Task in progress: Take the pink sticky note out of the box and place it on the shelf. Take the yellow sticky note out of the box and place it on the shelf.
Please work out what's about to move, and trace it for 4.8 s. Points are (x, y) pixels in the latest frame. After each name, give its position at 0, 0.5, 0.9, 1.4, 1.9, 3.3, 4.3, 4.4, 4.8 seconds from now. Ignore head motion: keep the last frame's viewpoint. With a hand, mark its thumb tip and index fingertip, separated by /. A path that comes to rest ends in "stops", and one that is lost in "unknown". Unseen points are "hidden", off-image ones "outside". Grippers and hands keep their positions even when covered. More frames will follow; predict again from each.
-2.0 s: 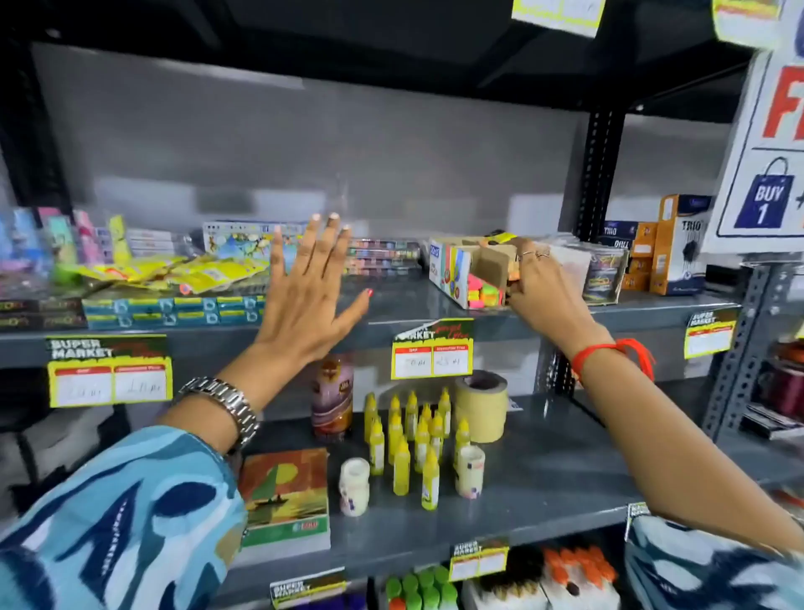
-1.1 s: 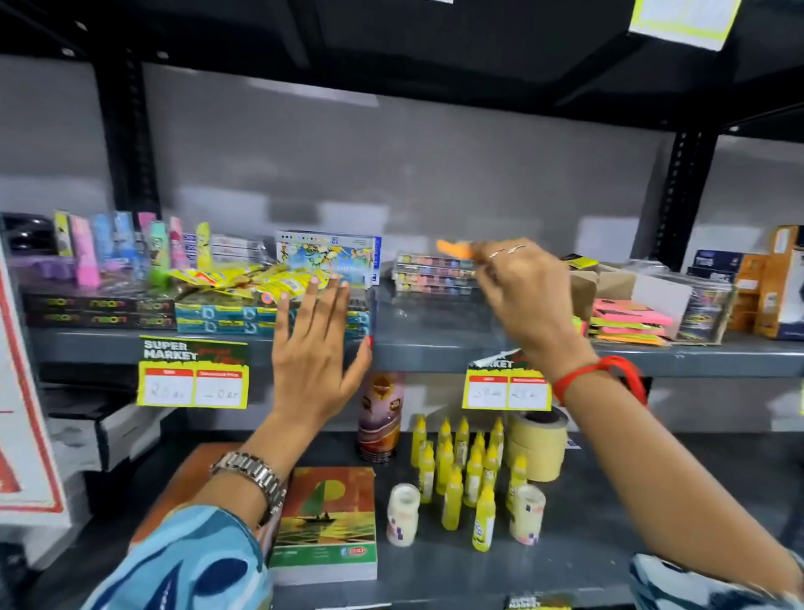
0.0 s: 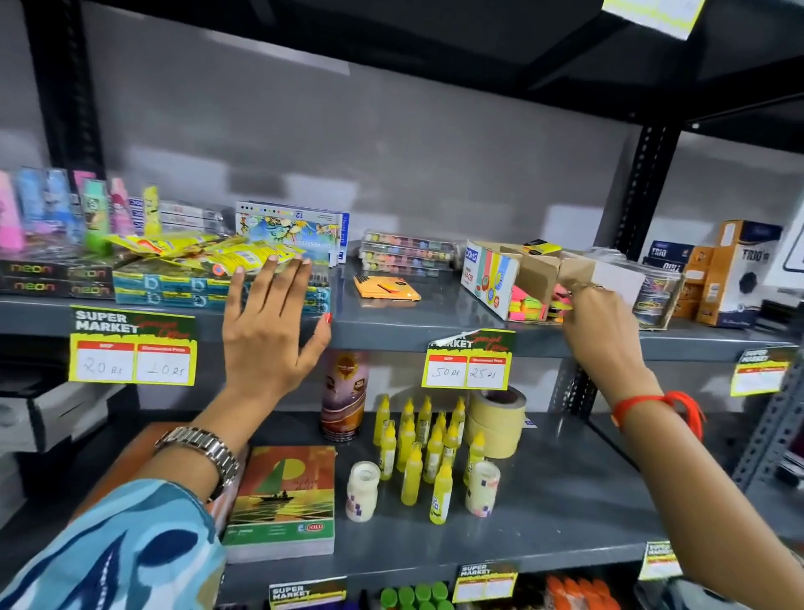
pink sticky note pack: (562, 293) (587, 270) (447, 242) (456, 304) stops
yellow sticky note pack: hidden (579, 300) (579, 300) (579, 300) (569, 299) (398, 309) stops
pink sticky note pack: hidden hidden hidden hidden hidden (585, 307) (577, 243) (532, 234) (442, 290)
right hand: (588, 315)/(580, 298) (613, 278)/(609, 273) (475, 260)/(470, 241) (489, 287)/(480, 272) (572, 306)/(578, 277) (473, 301)/(459, 271) (599, 254)/(601, 243) (565, 252)/(563, 239) (476, 307)/(457, 289)

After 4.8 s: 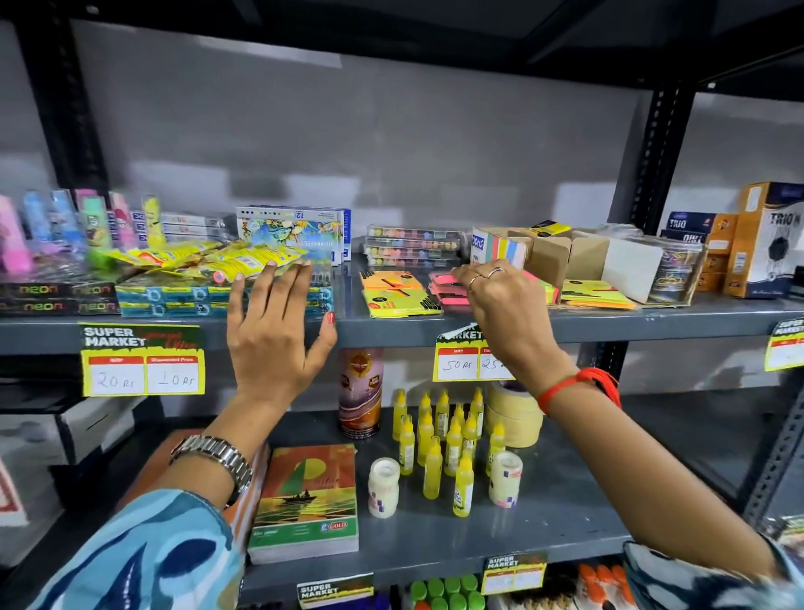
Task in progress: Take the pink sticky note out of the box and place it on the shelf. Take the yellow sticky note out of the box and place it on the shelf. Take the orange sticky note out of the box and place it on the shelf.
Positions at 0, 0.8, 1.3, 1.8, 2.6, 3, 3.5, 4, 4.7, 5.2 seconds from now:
yellow sticky note pack: (402, 302) (402, 302) (402, 302) (402, 302) (402, 302) (402, 302) (402, 302) (402, 302) (376, 295) (412, 269)
pink sticky note pack: (447, 280) (468, 286) stops
yellow sticky note pack: (595, 293) (578, 294) (586, 298) (402, 264) (400, 296) (400, 296) (400, 296) (400, 296) (376, 291) (408, 262)
orange sticky note pack: hidden hidden hidden (602, 299) (577, 295) (582, 304) (423, 212) (381, 274) (394, 271) (394, 271)
right hand: (485, 295)/(464, 278) (587, 300)/(578, 279) (617, 304)/(616, 298) (446, 293)/(421, 269) (597, 305)/(592, 297) (619, 323)/(610, 315) (463, 233)/(454, 229) (410, 260)/(406, 266) (363, 301)/(400, 296) (407, 269)/(418, 259)

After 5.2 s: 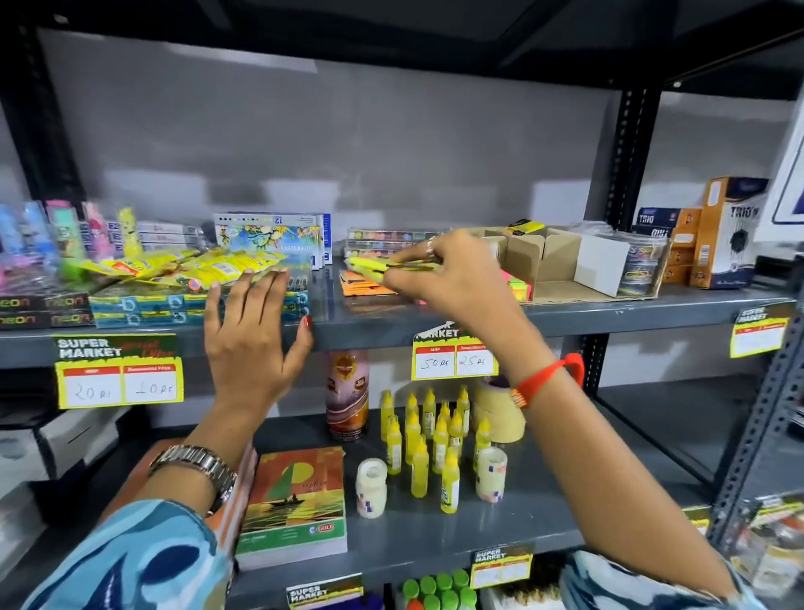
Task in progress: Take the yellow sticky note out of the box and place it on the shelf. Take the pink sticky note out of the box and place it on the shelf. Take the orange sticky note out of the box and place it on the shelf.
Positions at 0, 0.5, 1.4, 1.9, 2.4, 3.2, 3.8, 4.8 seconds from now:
pink sticky note pack: (438, 295) (438, 295) (438, 295) (433, 273) (428, 253) (555, 254) (569, 281) (569, 281)
yellow sticky note pack: (381, 270) (559, 223) (558, 294) stops
pink sticky note pack: (435, 285) (435, 285) (435, 285) (430, 265) (426, 247) (555, 248) (568, 275) (568, 275)
yellow sticky note pack: (377, 264) (555, 216) (557, 287) stops
orange sticky note pack: (356, 277) (356, 277) (356, 277) (356, 277) (356, 277) (356, 277) (356, 277) (358, 258)
right hand: (379, 271)/(390, 260) (543, 224)/(570, 218) (442, 232)/(456, 232) (423, 277)/(425, 269) (469, 262)/(438, 226) (586, 263)/(575, 245) (533, 250)/(527, 222) (362, 265)/(390, 267)

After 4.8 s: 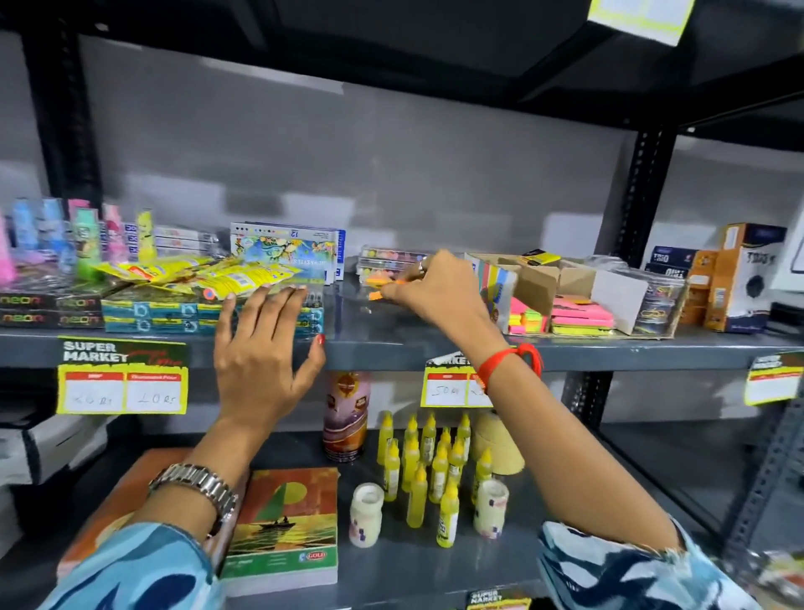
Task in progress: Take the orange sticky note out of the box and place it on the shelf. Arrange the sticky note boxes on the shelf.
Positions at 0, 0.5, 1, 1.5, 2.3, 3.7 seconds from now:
orange sticky note pack: (379, 294) (455, 240) (552, 267) (586, 270) (577, 298) (577, 298)
orange sticky note pack: (381, 280) (453, 226) (552, 258) (595, 259) (578, 291) (578, 291)
left hand: (312, 326)/(293, 286) (314, 325)/(290, 287) (314, 324)/(289, 288) (313, 325)/(291, 288) (380, 301)/(354, 254) (511, 265)/(527, 283)
right hand: (379, 286)/(406, 289) (466, 225)/(472, 243) (557, 264)/(570, 298) (602, 257)/(602, 259) (606, 293)/(630, 247) (599, 278)/(628, 286)

